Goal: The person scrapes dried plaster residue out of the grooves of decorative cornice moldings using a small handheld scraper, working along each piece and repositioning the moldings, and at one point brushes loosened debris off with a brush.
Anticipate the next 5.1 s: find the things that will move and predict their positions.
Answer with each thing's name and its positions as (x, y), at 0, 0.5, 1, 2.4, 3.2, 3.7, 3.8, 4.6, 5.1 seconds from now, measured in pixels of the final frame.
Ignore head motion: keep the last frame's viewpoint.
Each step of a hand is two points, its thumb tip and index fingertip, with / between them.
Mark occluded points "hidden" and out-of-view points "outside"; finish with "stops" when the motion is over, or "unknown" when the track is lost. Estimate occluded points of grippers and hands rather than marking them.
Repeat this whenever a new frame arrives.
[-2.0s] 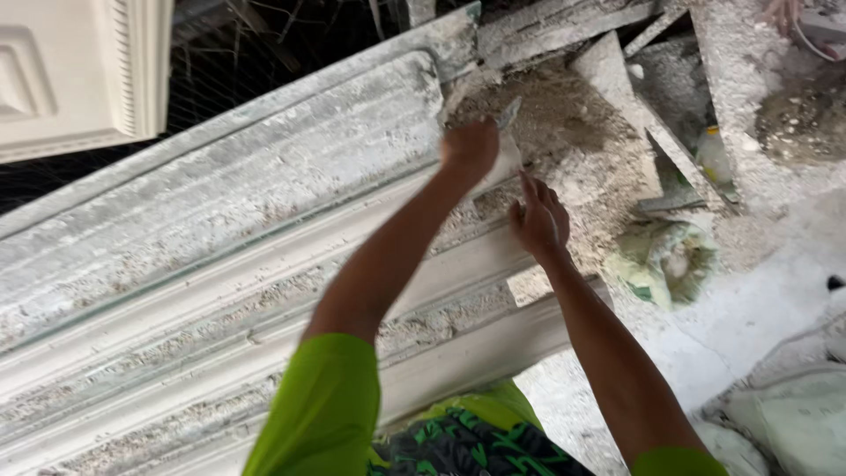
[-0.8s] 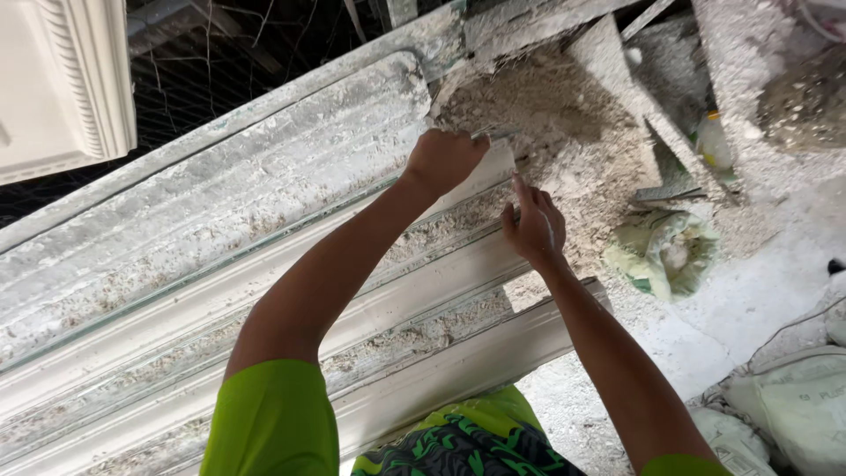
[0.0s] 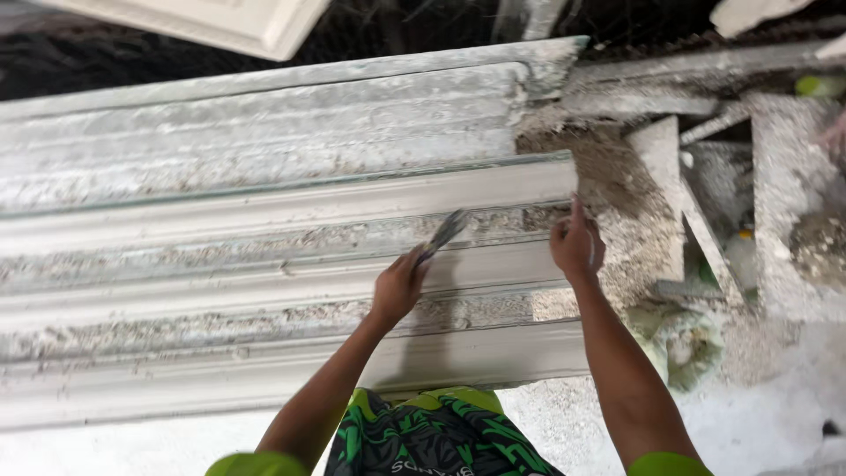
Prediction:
metal scraper with purple handle: (435, 243) (281, 328) outside outside outside outside outside outside outside
left hand: (425, 263)/(420, 243) (285, 355)/(277, 341) outside outside outside outside outside outside outside
right hand: (558, 220)/(575, 188) (448, 230)/(448, 207) (161, 368)/(174, 367) outside outside outside outside outside outside/(2, 294)

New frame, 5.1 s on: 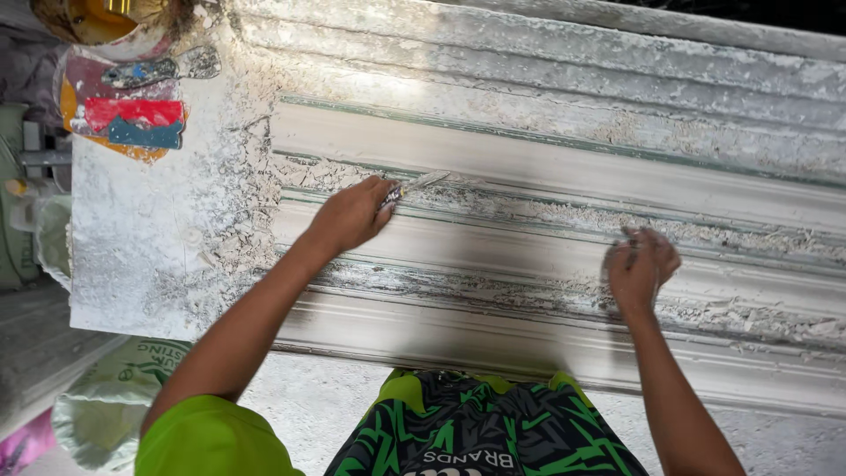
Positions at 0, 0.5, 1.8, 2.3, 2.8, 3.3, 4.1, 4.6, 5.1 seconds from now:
metal scraper with purple handle: (398, 193) (443, 169) (513, 185) (549, 194) (522, 189) (527, 187) (636, 192) (630, 215) (668, 224)
left hand: (394, 206)/(393, 187) (440, 174)/(440, 168) (496, 189)/(517, 180) (531, 196)/(545, 184) (515, 193)/(537, 180) (526, 191)/(542, 181) (630, 196)/(643, 187) (604, 211)/(615, 192) (647, 220)/(655, 210)
right hand: (624, 246)/(632, 232) (649, 245)/(667, 225) (648, 245)/(667, 230) (645, 248)/(666, 233) (644, 252)/(668, 234) (655, 243)/(693, 224) (667, 239)/(705, 223) (817, 251)/outside (804, 256)/(824, 238)

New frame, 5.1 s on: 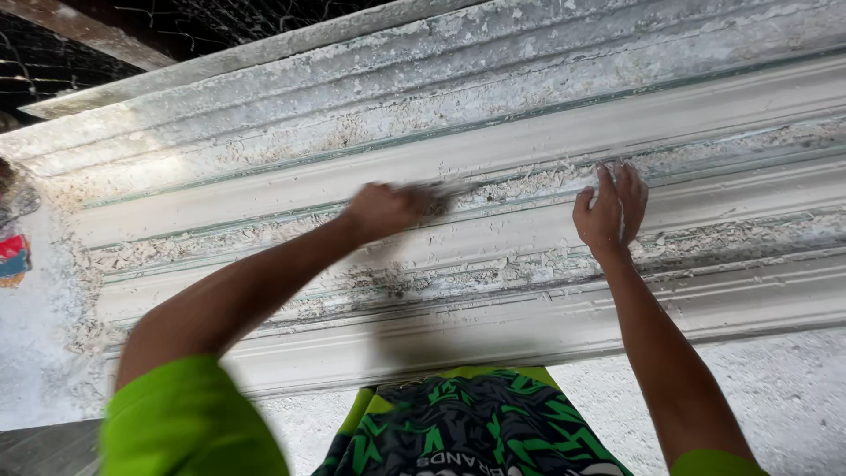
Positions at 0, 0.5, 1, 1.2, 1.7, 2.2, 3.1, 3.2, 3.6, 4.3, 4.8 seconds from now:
metal scraper with purple handle: (432, 198) (412, 200) (411, 181) (497, 160) (519, 164) (492, 170) (600, 143) (560, 151) (672, 132) (665, 132) (712, 119)
left hand: (406, 201)/(415, 190) (398, 208)/(424, 187) (400, 189)/(407, 177) (472, 172)/(485, 160) (505, 170)/(509, 164) (483, 175)/(499, 164) (585, 151)/(597, 141) (543, 165)/(551, 153) (656, 141)/(662, 135) (660, 137)/(637, 137) (686, 129)/(692, 118)
right hand: (588, 182)/(600, 158) (593, 186)/(606, 162) (594, 178)/(611, 151) (595, 180)/(610, 152) (597, 183)/(613, 159) (596, 186)/(611, 171) (776, 137)/(817, 108) (777, 139)/(804, 114) (803, 136)/(821, 109) (814, 132)/(825, 108) (812, 132)/(819, 111)

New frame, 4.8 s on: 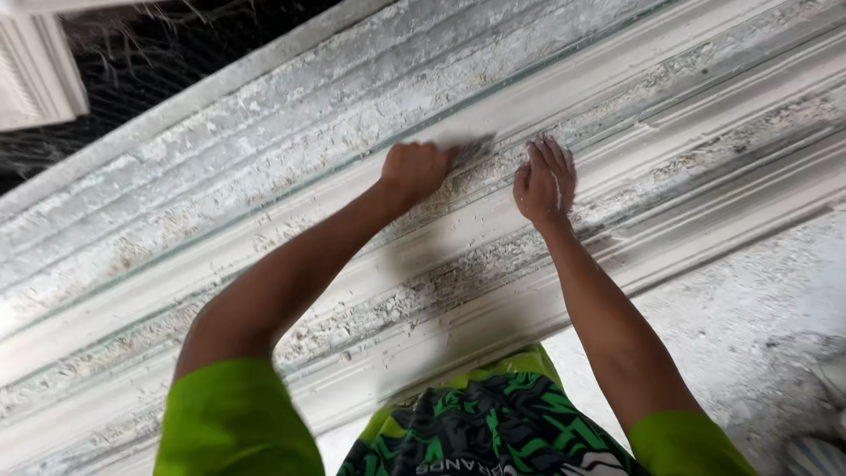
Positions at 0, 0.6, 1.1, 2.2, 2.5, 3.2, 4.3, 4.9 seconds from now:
metal scraper with purple handle: (463, 151) (469, 143) (485, 145) (473, 155) (545, 120) (541, 130) (565, 112) (630, 81)
left hand: (442, 165)/(450, 151) (447, 156)/(453, 141) (469, 154)/(474, 137) (459, 172)/(469, 149) (519, 132)/(530, 116) (532, 137)/(553, 109) (558, 119)/(570, 96) (611, 90)/(619, 77)
right hand: (525, 153)/(528, 132) (508, 165)/(520, 143) (644, 105)/(657, 75) (669, 85)/(685, 44) (666, 89)/(683, 46) (661, 93)/(680, 51) (668, 86)/(685, 44) (670, 89)/(683, 49)

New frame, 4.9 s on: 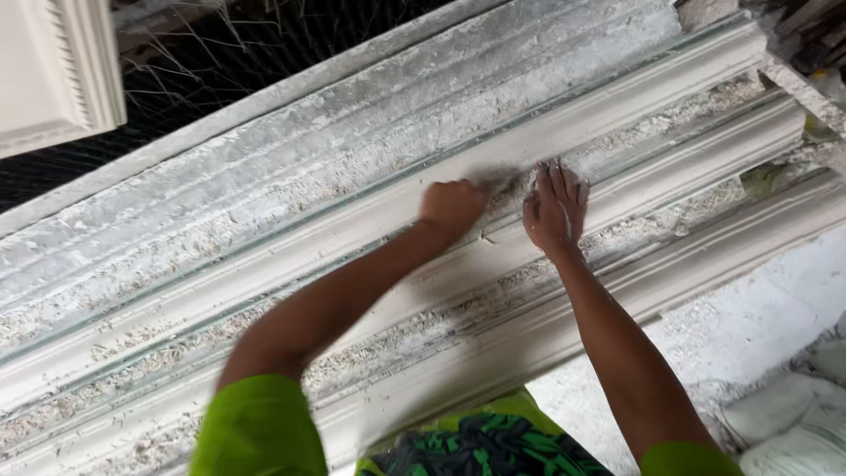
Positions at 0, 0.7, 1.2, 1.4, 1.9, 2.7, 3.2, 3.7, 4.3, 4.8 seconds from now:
metal scraper with purple handle: (492, 186) (319, 281) (312, 273) (226, 320) (434, 218) (531, 173) (685, 118) (628, 173) (416, 395) outside
left hand: (474, 194)/(483, 181) (299, 300)/(322, 277) (280, 292)/(300, 270) (203, 342)/(230, 316) (418, 235)/(434, 214) (522, 195)/(524, 182) (689, 134)/(684, 125) (626, 197)/(606, 158) (432, 401)/(420, 388) outside
right hand: (529, 194)/(540, 158) (531, 192)/(545, 160) (535, 191)/(544, 161) (531, 192)/(545, 159) (527, 191)/(541, 158) (608, 186)/(610, 178) (758, 109)/(771, 81) (738, 94)/(758, 69) (456, 390)/(437, 380) outside

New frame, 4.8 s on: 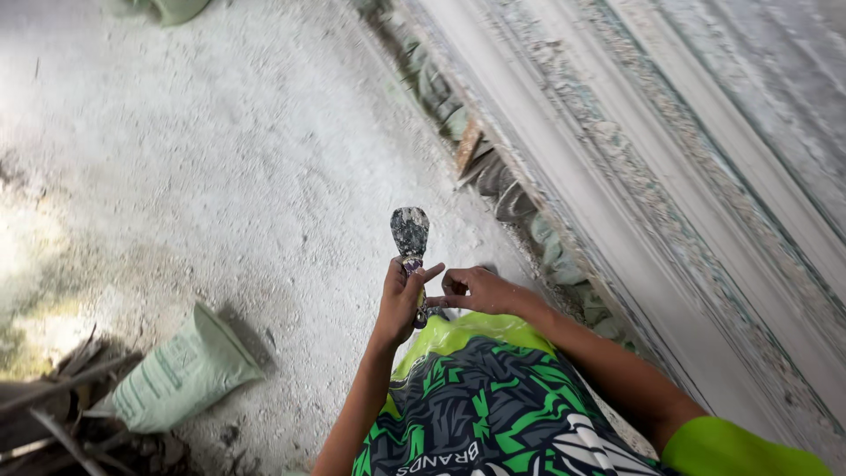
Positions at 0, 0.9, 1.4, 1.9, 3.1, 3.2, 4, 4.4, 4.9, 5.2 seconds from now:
metal scraper with purple handle: (412, 259) (304, 98) (336, 1) outside outside outside outside outside outside outside
left hand: (421, 270)/(421, 261) (299, 95)/(320, 104) outside/(349, 0) outside outside outside outside outside outside outside
right hand: (440, 306)/(456, 298) (341, 90)/(338, 84) (365, 16)/(378, 20) (392, 14)/(396, 24) outside outside outside outside outside outside

